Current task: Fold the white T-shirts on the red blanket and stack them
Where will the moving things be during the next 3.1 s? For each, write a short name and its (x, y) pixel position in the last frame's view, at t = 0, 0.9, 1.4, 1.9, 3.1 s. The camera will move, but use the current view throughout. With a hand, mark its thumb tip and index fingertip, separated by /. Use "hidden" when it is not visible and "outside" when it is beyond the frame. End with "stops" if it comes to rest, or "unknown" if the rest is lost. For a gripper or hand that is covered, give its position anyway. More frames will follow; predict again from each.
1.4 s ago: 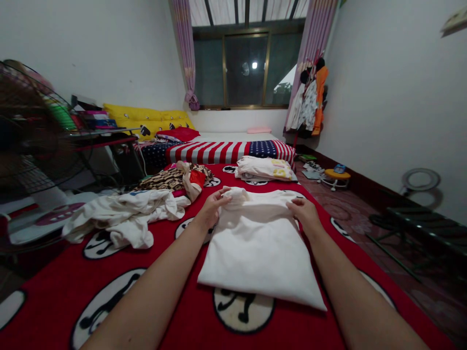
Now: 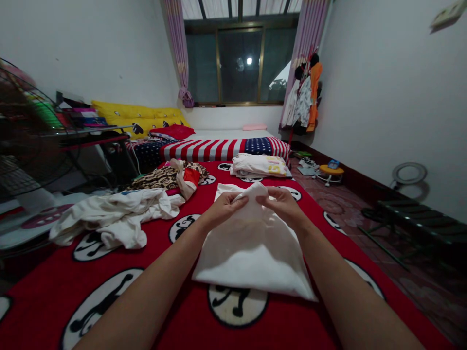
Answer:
white T-shirt: (252, 243) (253, 239) (255, 239) (254, 239) (266, 165)
left hand: (252, 199)/(251, 206) (229, 204)/(228, 188) (231, 193)/(229, 180) (223, 196)/(223, 189) (225, 196)/(222, 189)
right hand: (257, 194)/(254, 185) (272, 194)/(272, 192) (283, 189)/(285, 185) (278, 195)/(279, 186) (273, 203)/(279, 196)

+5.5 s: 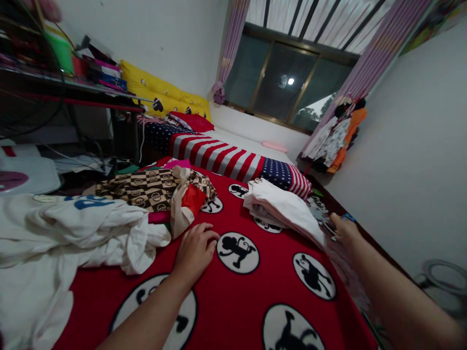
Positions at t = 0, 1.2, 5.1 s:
white T-shirt with blue lettering: (66, 238) (66, 238) outside
left hand: (213, 241)/(220, 240) (144, 269)/(156, 250) unknown
right hand: (333, 210)/(332, 215) outside/(236, 329) unknown

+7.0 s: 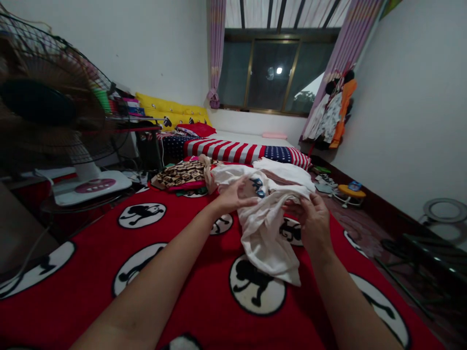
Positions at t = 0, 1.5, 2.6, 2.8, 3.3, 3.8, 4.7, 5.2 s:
white T-shirt with blue lettering: (263, 214) hidden (266, 197) (260, 212) (261, 210) (252, 244) (260, 250) (255, 251)
right hand: (300, 196)/(301, 193) (307, 196)/(317, 182) unknown

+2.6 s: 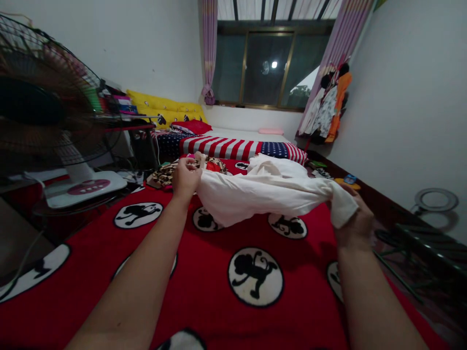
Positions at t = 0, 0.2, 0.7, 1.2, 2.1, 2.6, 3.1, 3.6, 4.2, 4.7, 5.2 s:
white T-shirt with blue lettering: (263, 193) (257, 208) (258, 206) (250, 239) (258, 245) (253, 246) (245, 244) (248, 249) (246, 244) (251, 246) (255, 233)
left hand: (199, 170)/(195, 162) (212, 175)/(211, 172) (240, 243)/(251, 227) (235, 185)/(241, 189) (249, 223)/(249, 223) (242, 210)/(241, 196) unknown

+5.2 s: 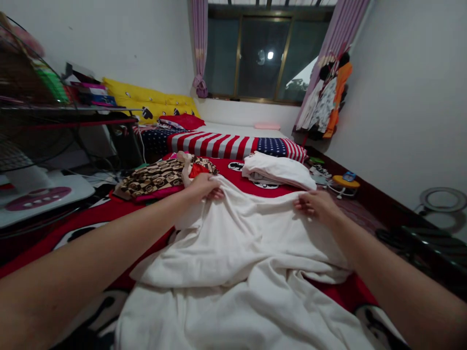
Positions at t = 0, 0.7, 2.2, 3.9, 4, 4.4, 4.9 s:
white T-shirt with blue lettering: (252, 258) (248, 271) (261, 271) (261, 271) (261, 271) (261, 271) (259, 265)
left hand: (221, 185)/(222, 185) (193, 223)/(192, 210) (198, 249)/(203, 245) (263, 227)/(262, 212) unknown
right hand: (299, 194)/(300, 194) (332, 260)/(327, 251) (362, 254)/(357, 257) (372, 225)/(374, 223) unknown

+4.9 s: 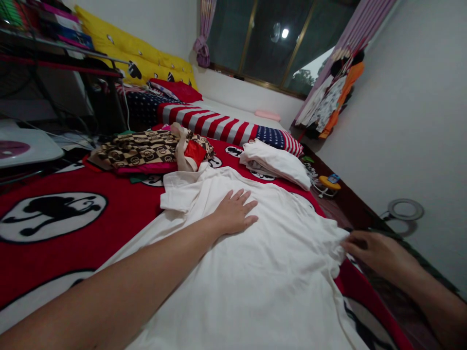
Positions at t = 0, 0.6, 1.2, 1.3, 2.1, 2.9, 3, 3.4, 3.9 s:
white T-shirt with blue lettering: (250, 254) (248, 248) (241, 250) (241, 250) (226, 244) (241, 243) (243, 244) (249, 238) (242, 243)
left hand: (257, 217)/(257, 202) (258, 217)/(257, 202) (252, 222)/(253, 205) (240, 229)/(245, 211) (156, 157)/(152, 153) unknown

